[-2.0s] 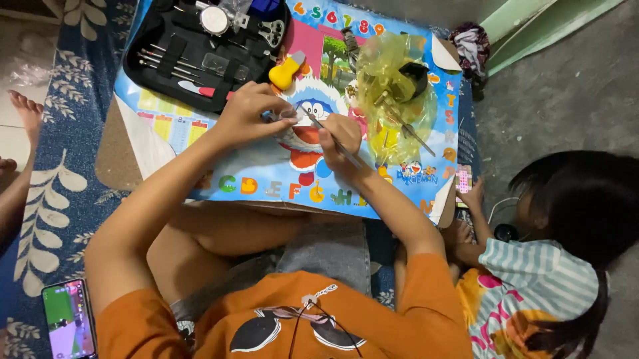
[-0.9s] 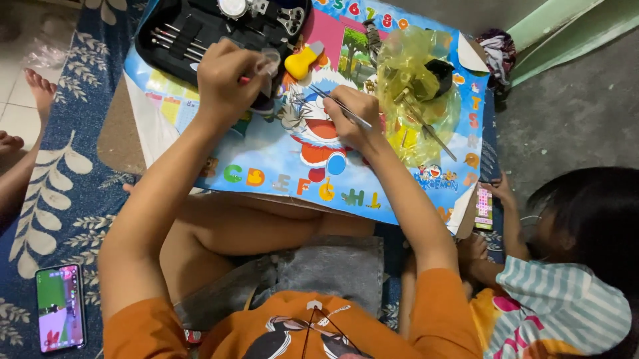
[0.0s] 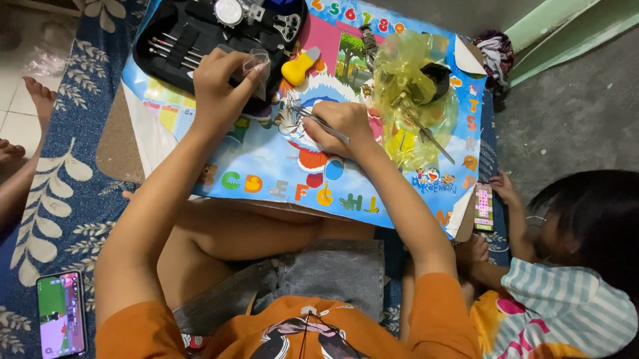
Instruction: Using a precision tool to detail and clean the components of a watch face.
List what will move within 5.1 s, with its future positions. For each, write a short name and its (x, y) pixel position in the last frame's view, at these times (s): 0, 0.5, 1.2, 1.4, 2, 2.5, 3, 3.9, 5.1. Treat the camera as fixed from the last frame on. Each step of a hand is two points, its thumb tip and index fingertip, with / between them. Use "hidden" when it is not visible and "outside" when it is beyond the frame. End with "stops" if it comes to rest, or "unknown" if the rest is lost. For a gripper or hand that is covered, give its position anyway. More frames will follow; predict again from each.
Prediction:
metal tweezers: (323, 124) (324, 123) (332, 128) (323, 130) (328, 125) (336, 113) (338, 108) (326, 125) (333, 137)
small clear plastic container: (256, 63) (258, 65) (282, 103) (281, 109) (283, 110) (273, 96) (274, 99) (277, 100) (278, 107)
left hand: (262, 70)/(255, 63) (262, 72)/(256, 66) (287, 111)/(281, 102) (289, 116)/(283, 105) (287, 117)/(284, 109) (280, 104)/(281, 93) (279, 106)/(280, 93) (281, 110)/(280, 96) (285, 118)/(281, 104)
right hand: (308, 120)/(321, 124) (311, 117)/(319, 123) (319, 111)/(319, 132) (309, 118)/(312, 137) (312, 121)/(310, 132) (321, 107)/(326, 121) (321, 101)/(327, 116) (312, 116)/(324, 126) (318, 119)/(323, 135)

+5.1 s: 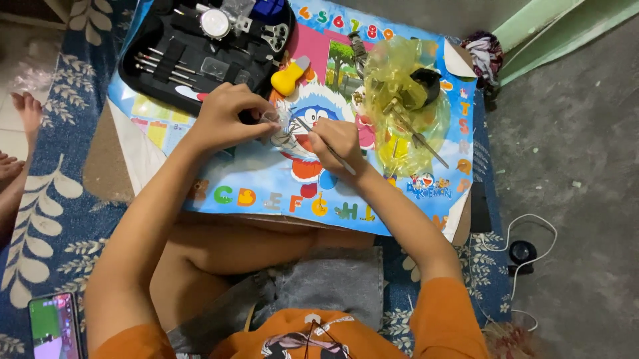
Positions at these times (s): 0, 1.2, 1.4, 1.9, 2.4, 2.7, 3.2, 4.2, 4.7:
metal tweezers: (326, 146) (323, 137) (325, 138) (318, 150) (318, 142) (324, 142) (317, 139) (299, 144) (307, 162)
small clear plastic container: (269, 118) (255, 94) (258, 98) (261, 113) (255, 110) stops
left hand: (276, 128)/(271, 115) (258, 102)/(255, 96) (260, 108)/(258, 97) (269, 128)/(263, 109) (262, 118)/(260, 109) stops
right hand: (310, 129)/(315, 145) (310, 125)/(320, 135) (309, 123)/(319, 134) (300, 133)/(308, 147) (302, 130)/(307, 141) (307, 138)/(319, 145) (303, 133)/(318, 142) (284, 139)/(289, 141) (289, 160)/(305, 163)

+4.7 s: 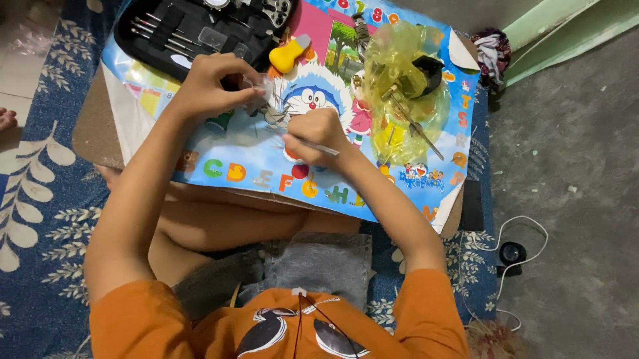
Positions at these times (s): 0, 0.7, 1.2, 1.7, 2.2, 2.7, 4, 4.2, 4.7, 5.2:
metal tweezers: (306, 142) (332, 122) (313, 123) (299, 123) (320, 117) (320, 119) (325, 119) (325, 117) (308, 123) (314, 119)
small clear plastic container: (255, 84) (253, 85) (258, 93) (259, 96) (255, 88) (256, 91) (257, 96) (258, 96) stops
left hand: (260, 96)/(258, 84) (261, 97)/(258, 84) (263, 108)/(260, 94) (261, 108)/(262, 93) (262, 103)/(261, 92) (260, 103)/(262, 91) (261, 109)/(259, 95) (261, 112)/(262, 94) (260, 113)/(266, 100) (262, 111)/(262, 104)
right hand: (287, 138)/(304, 143) (311, 103)/(314, 124) (295, 115)/(300, 129) (286, 120)/(291, 128) (302, 107)/(312, 122) (304, 113)/(316, 119) (310, 106)/(321, 122) (310, 103)/(306, 126) (291, 117)/(296, 130) (298, 115)/(305, 133)

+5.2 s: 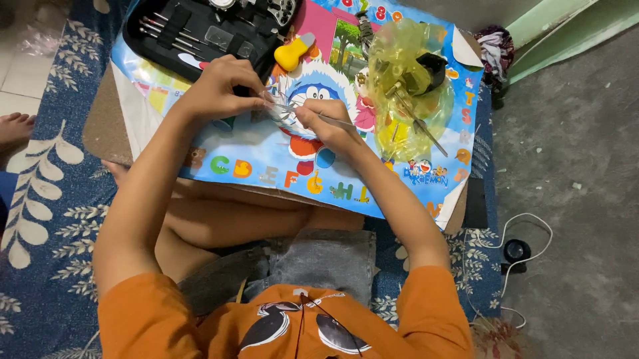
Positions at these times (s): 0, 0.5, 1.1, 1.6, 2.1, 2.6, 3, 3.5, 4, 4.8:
metal tweezers: (318, 115) (316, 116) (326, 114) (325, 111) (323, 109) (342, 109) (318, 116) (327, 106) stops
right hand: (301, 111)/(308, 129) (300, 112)/(309, 130) (304, 108)/(307, 128) (309, 101)/(318, 121) (309, 99)/(321, 122) (326, 92)/(325, 121) (302, 108)/(300, 128) (309, 99)/(312, 117) (304, 110)/(316, 120) (310, 105)/(315, 112)

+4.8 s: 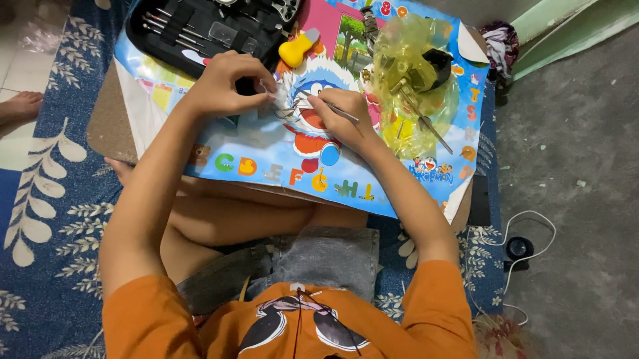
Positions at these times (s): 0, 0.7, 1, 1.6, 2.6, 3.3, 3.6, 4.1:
metal tweezers: (330, 106) (333, 101) (335, 98) (328, 110) (329, 113) (308, 134) (305, 136) (311, 137)
right hand: (314, 100)/(319, 108) (319, 93)/(317, 114) (317, 88)/(329, 105) (315, 97)/(324, 110) (315, 96)/(323, 108) (300, 114)/(312, 128) (291, 121)/(309, 133) (293, 118)/(306, 127)

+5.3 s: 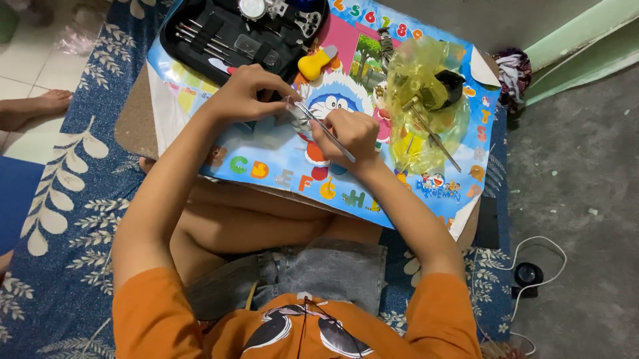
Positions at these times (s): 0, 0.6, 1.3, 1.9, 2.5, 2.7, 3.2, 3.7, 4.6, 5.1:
metal tweezers: (326, 132) (354, 127) (340, 128) (331, 139) (326, 138) (327, 136) (326, 137) (325, 139) (333, 136) (346, 127)
left hand: (286, 109)/(294, 101) (284, 113)/(291, 102) (284, 106)/(288, 96) (286, 110)/(290, 102) (290, 113)/(292, 104) (290, 113)/(293, 104) (291, 113)/(292, 102) (290, 113)/(291, 102) (295, 119)/(296, 106) (288, 101)/(285, 90)
right hand: (315, 119)/(329, 130) (338, 114)/(347, 129) (332, 111)/(339, 122) (318, 124)/(323, 134) (313, 126)/(319, 133) (315, 125)/(320, 131) (316, 124)/(323, 132) (314, 126)/(320, 132) (320, 129)/(326, 137) (329, 109)/(333, 120)

